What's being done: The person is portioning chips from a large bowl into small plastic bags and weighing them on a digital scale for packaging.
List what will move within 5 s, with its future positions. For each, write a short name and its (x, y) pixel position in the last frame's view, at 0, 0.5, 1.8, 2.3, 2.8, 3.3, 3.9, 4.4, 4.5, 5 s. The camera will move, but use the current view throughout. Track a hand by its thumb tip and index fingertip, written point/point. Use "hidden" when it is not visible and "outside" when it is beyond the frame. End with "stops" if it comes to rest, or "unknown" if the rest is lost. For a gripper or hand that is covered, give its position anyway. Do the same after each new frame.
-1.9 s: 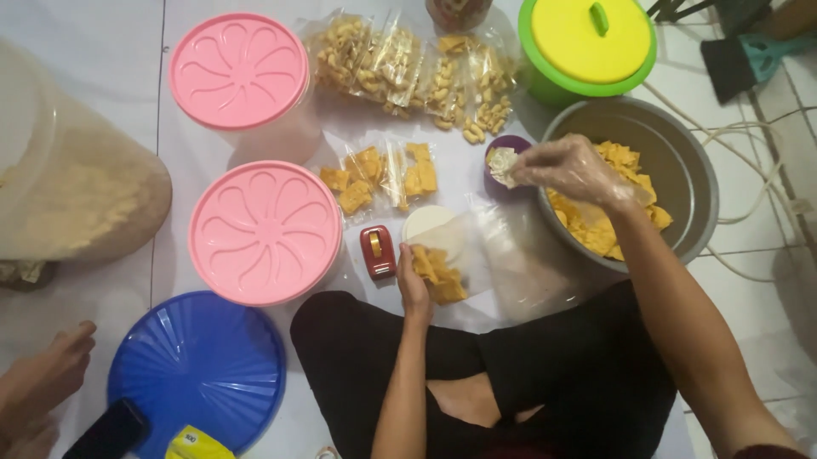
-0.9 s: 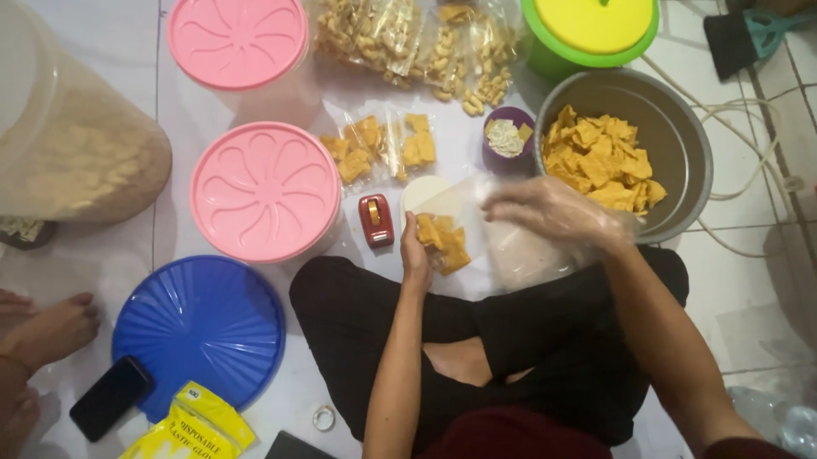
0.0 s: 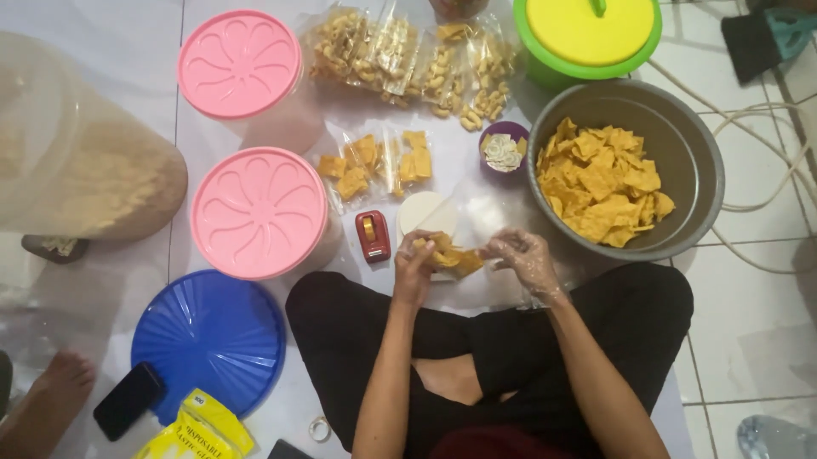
small clear plastic bag of chips: (456, 255) (473, 270) (468, 275) (466, 271) (466, 275) (457, 270) stops
left hand: (432, 243)/(425, 233) (449, 256)/(439, 256) (442, 241)/(447, 232) (424, 240)/(443, 245) (449, 252)/(445, 239) (432, 250)/(439, 249) (464, 262)/(450, 240) (458, 260)/(453, 251) (457, 260)/(450, 248) (461, 261)/(451, 244)
right hand: (490, 243)/(495, 238) (484, 250)/(485, 241) (487, 241)/(481, 227) (504, 245)/(488, 244) (487, 255)/(483, 244) (480, 263)/(478, 249) (470, 261)/(468, 254) stops

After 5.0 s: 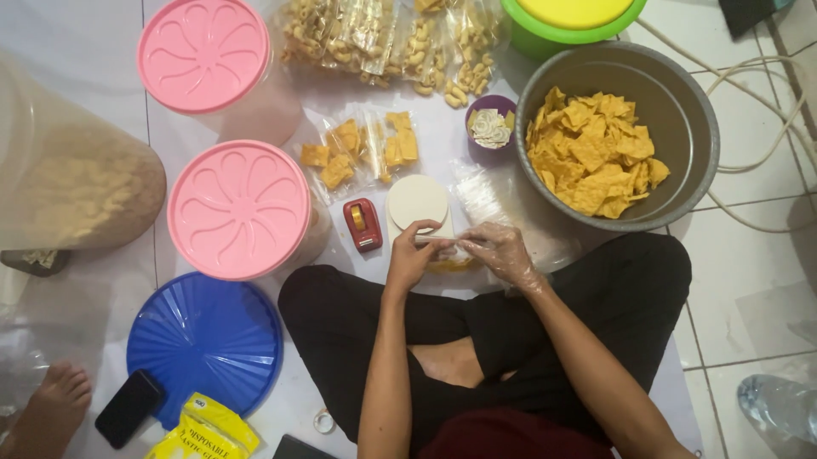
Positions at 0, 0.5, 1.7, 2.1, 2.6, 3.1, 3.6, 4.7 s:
small clear plastic bag of chips: (451, 256) (449, 259) (448, 261) (456, 259) (463, 265) (462, 265) (460, 263) (467, 255)
left hand: (454, 244)/(443, 226) (456, 244)/(448, 232) (455, 239)/(447, 226) (455, 240)/(448, 231) (461, 243)/(455, 236) (459, 235)/(455, 230) (457, 235)/(456, 231) (448, 231)/(462, 230)
right hand: (461, 245)/(462, 241) (461, 246)/(458, 243) (458, 243)/(453, 236) (464, 236)/(464, 229) (467, 242)/(467, 233) (462, 240)/(466, 231) (473, 223)/(470, 214) (499, 202)/(499, 199)

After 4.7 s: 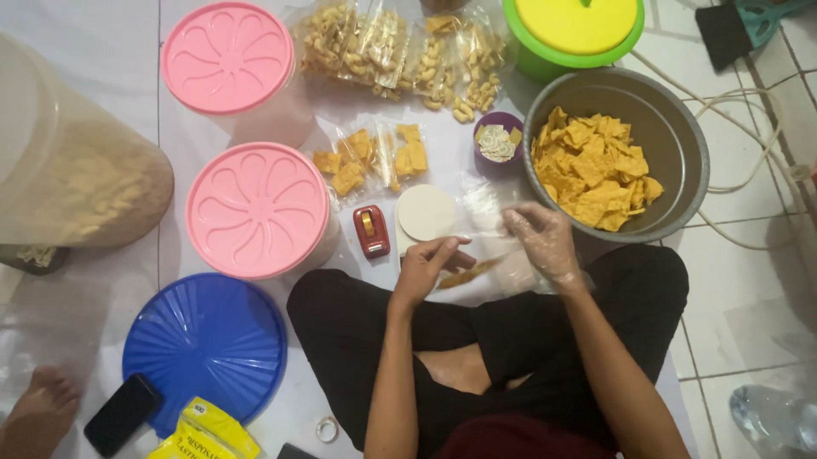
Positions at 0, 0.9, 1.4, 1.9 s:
small clear plastic bag of chips: (472, 265) (471, 255) (474, 267) (469, 283)
left hand: (454, 242)/(467, 241) (464, 233)/(458, 219) (440, 237)/(457, 237) (450, 265)/(430, 221)
right hand: (503, 215)/(503, 212) (510, 216)/(493, 210) (509, 234)/(499, 233) (489, 262)/(484, 244)

